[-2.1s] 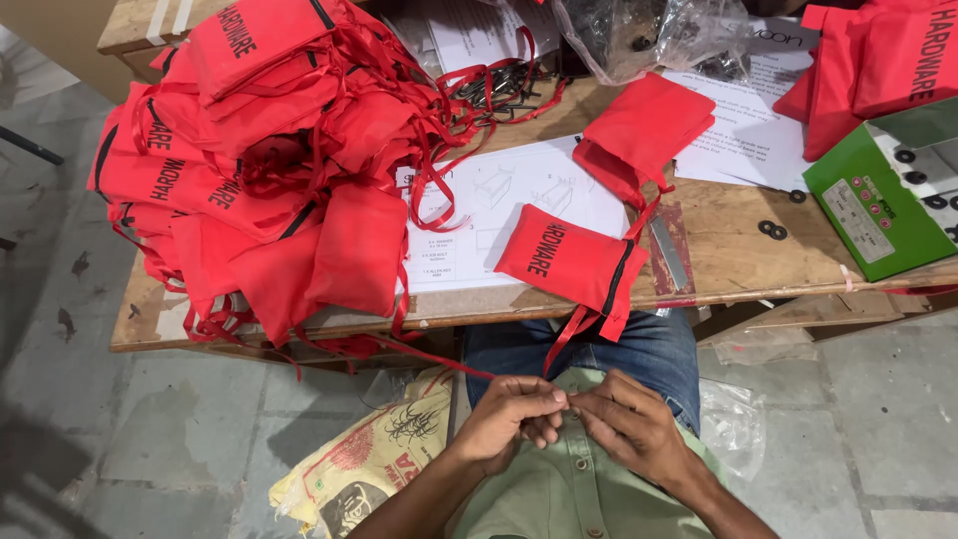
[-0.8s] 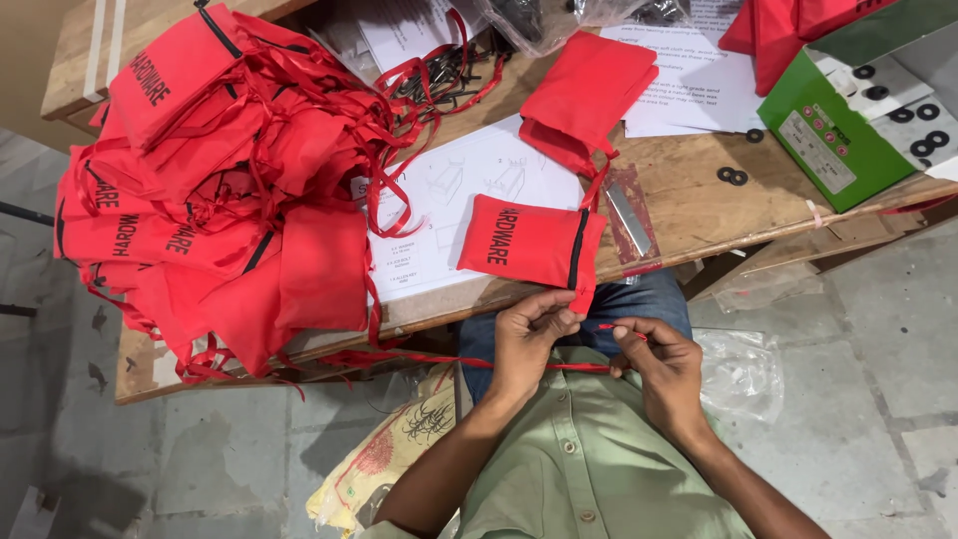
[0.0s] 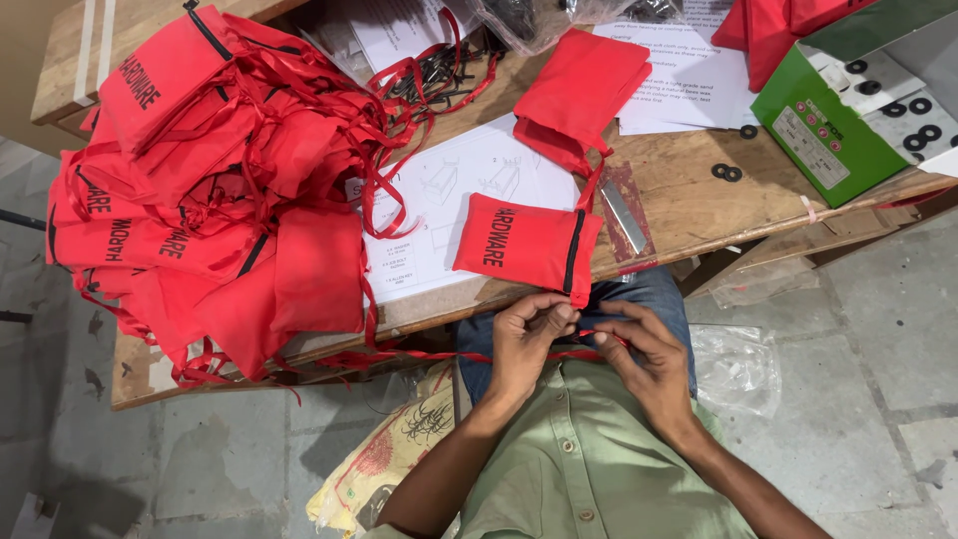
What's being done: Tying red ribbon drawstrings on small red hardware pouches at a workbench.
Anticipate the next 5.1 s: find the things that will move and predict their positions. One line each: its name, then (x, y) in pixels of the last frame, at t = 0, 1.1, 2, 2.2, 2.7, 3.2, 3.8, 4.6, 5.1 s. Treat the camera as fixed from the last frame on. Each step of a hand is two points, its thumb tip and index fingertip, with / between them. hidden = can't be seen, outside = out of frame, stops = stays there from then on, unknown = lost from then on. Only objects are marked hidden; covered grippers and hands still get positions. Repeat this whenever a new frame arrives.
red HARDWARE zipper pouch: (527, 246) (526, 246) (526, 244) (527, 245) (525, 244) (524, 245) (529, 243) (519, 251) (513, 259)
long red ribbon: (566, 355) (566, 350) (570, 354) (571, 352) (571, 353) (569, 351) (567, 350) (483, 369) (441, 402)
left hand: (564, 308)/(570, 302) (567, 312)/(562, 300) (562, 304)/(563, 300) (563, 305)/(564, 301) (562, 307)/(564, 305) (564, 310)/(563, 302) (567, 312)/(567, 300) (558, 333)/(561, 333) (539, 329)/(540, 325)
right hand: (601, 340)/(599, 327) (591, 345)/(586, 331) (607, 327)/(602, 318) (599, 324)/(594, 313) (598, 323)/(594, 315) (591, 321)/(586, 299) (589, 321)/(604, 255) (564, 361)/(560, 292) (559, 337)/(538, 318)

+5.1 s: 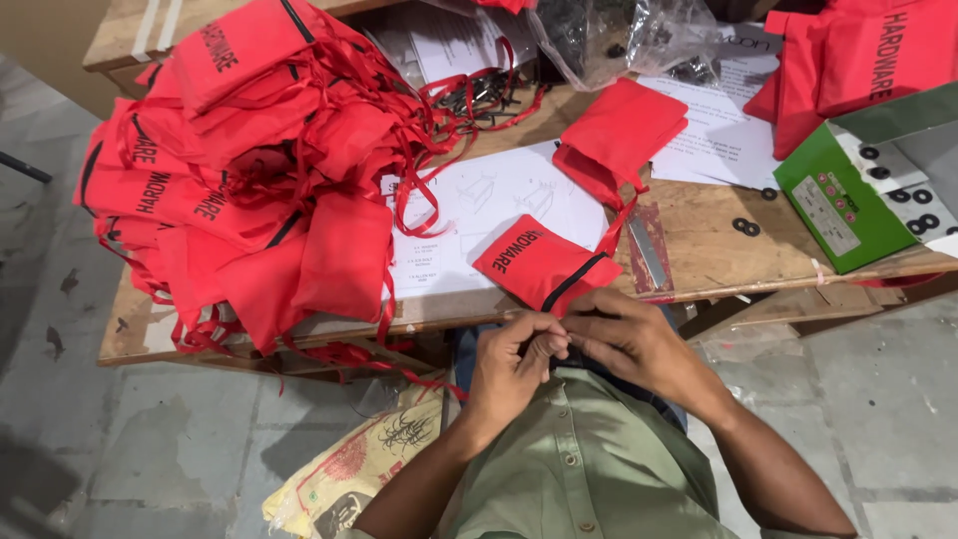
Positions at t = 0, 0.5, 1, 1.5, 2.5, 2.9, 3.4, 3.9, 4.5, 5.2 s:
red HARDWARE zipper pouch: (545, 266) (590, 367) (583, 376) (554, 398) (543, 333) (547, 332) (544, 342) (565, 340) (570, 335) (543, 360)
long red ribbon: (455, 391) (423, 371) (594, 315) (574, 326) (558, 291) (558, 301) (550, 311) (568, 312) (565, 316) (573, 316)
left hand: (562, 335)/(562, 332) (573, 348)/(579, 322) (546, 329)/(554, 314) (556, 326)/(575, 335) (550, 326)/(550, 299) (552, 326)/(557, 304) (541, 313)/(548, 322) (552, 315)/(565, 312) (553, 332)/(550, 311) (548, 321)/(564, 321)
right hand: (579, 346)/(563, 324) (634, 348)/(628, 326) (629, 315)/(623, 317) (588, 339)/(580, 314) (568, 290)/(555, 283) (566, 297)/(552, 297) (555, 322)/(563, 282) (583, 320)/(586, 301) (606, 307)/(610, 300) (566, 372)/(567, 351)

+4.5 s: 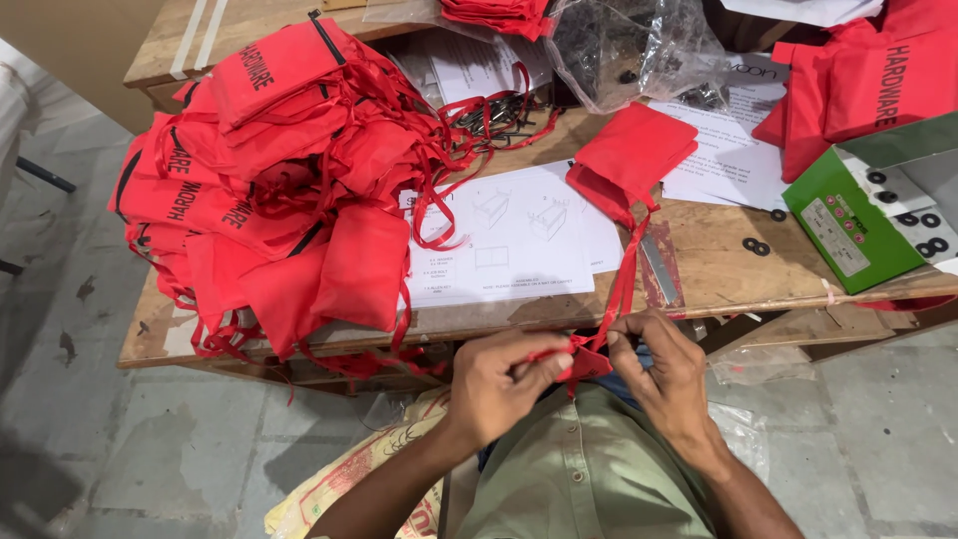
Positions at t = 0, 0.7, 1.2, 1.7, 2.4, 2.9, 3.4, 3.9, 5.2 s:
red HARDWARE zipper pouch: (581, 364) (553, 387) (584, 385) (571, 370) (570, 378) (575, 387) (572, 357) (558, 356) (723, 200)
long red ribbon: (576, 344) (584, 345) (582, 348) (580, 338) (555, 351) (582, 346) (580, 348) (593, 356) (492, 381)
left hand: (564, 359)/(561, 339) (559, 349)/(575, 351) (576, 367)/(575, 348) (573, 361)/(575, 338) (565, 356)/(565, 347) (567, 351)/(572, 351) (556, 352)/(567, 350) (585, 369)/(594, 362) (570, 378)/(579, 364)
right hand: (616, 338)/(620, 331) (576, 400)/(577, 378) (599, 350)/(591, 336) (590, 335)/(580, 330) (578, 364)/(581, 318) (590, 364)/(593, 343) (622, 346)/(623, 339) (593, 367)/(586, 346) (674, 324)/(664, 274)

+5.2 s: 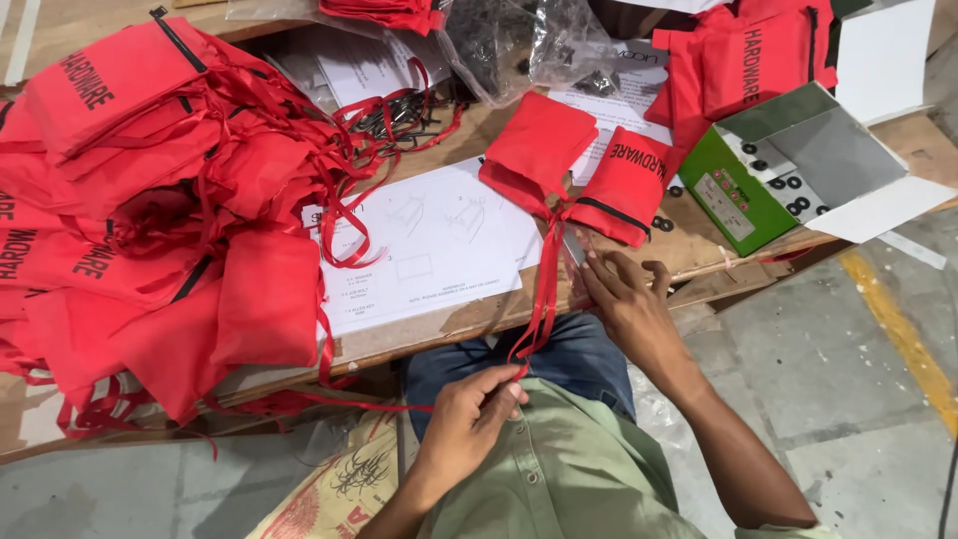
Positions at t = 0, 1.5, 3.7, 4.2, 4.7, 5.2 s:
red HARDWARE zipper pouch: (760, 63) (760, 63) (760, 63) (760, 63) (760, 63) (779, 70)
long red ribbon: (434, 409) (607, 435) (547, 429) (549, 428) (549, 424) (538, 423)
metal cutter blade: (576, 252) (577, 426) (485, 284) stops
left hand: (514, 390)/(520, 371) (580, 454)/(615, 405) (538, 456)/(540, 405) (542, 454)/(541, 403) (539, 448)/(540, 399) (527, 441)/(532, 400)
right hand: (601, 312)/(586, 265) (628, 451)/(628, 442) unknown

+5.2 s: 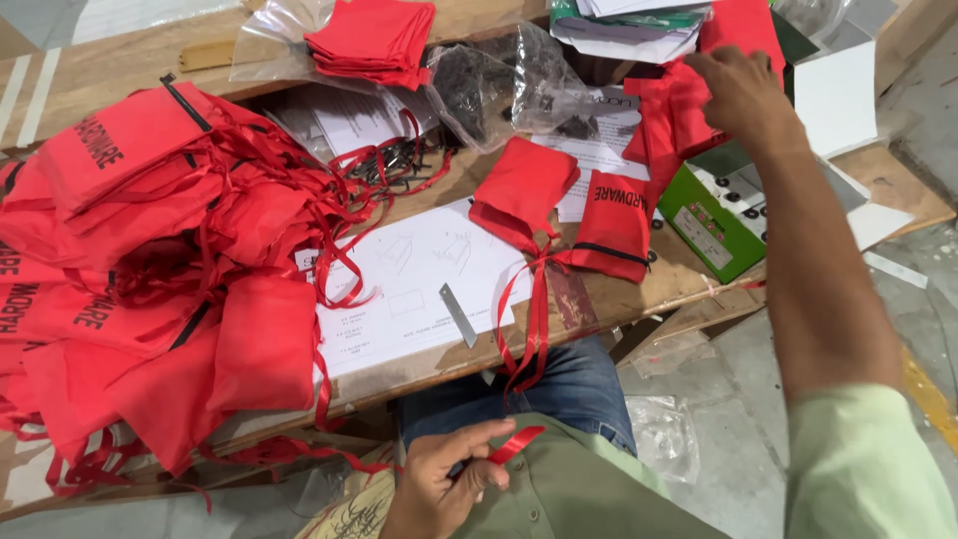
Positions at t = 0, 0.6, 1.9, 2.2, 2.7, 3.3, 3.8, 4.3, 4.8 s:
red HARDWARE zipper pouch: (709, 109) (708, 96) (426, 328) stops
long red ribbon: (513, 445) (491, 448) (512, 394) (507, 429) (511, 438) (493, 442) (468, 437) (487, 449) (471, 441)
left hand: (504, 464)/(507, 422) (484, 469)/(486, 427) (502, 423)/(487, 387) (481, 445)/(501, 403) (489, 442)/(484, 426) (478, 442)/(475, 412) (489, 457)/(490, 452) (482, 454)/(474, 427) (487, 461)/(486, 453)
right hand: (717, 101)/(687, 58) (733, 92)/(730, 89) (519, 407)/(503, 408) (517, 446)/(509, 458) (506, 458)/(500, 441) (516, 445)/(513, 443) (504, 461)/(498, 438) (511, 458)/(506, 458) (503, 464)/(498, 447)

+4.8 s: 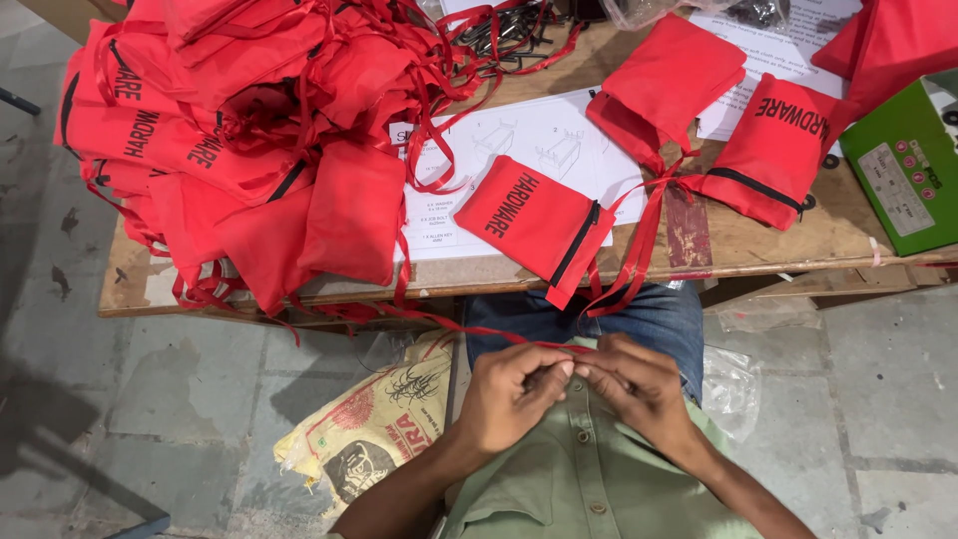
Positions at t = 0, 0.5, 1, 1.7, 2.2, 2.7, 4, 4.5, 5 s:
long red ribbon: (554, 346) (571, 353) (554, 351) (557, 340) (567, 334) (567, 312) (575, 305) (557, 320) (549, 340)
left hand: (567, 372)/(568, 362) (563, 373)/(562, 338) (556, 364)/(554, 389) (547, 305)/(547, 290) (544, 299)/(551, 296) (545, 295)/(554, 296) (547, 299)/(551, 297) (547, 298)/(545, 280) (533, 297)/(540, 298)
right hand: (582, 376)/(580, 358) (591, 370)/(590, 365) (577, 392)/(575, 371) (593, 345)/(593, 341) (602, 330)/(599, 324) (582, 319)/(583, 314) (575, 309)/(588, 299) (567, 305)/(582, 288) (569, 317)/(583, 286)

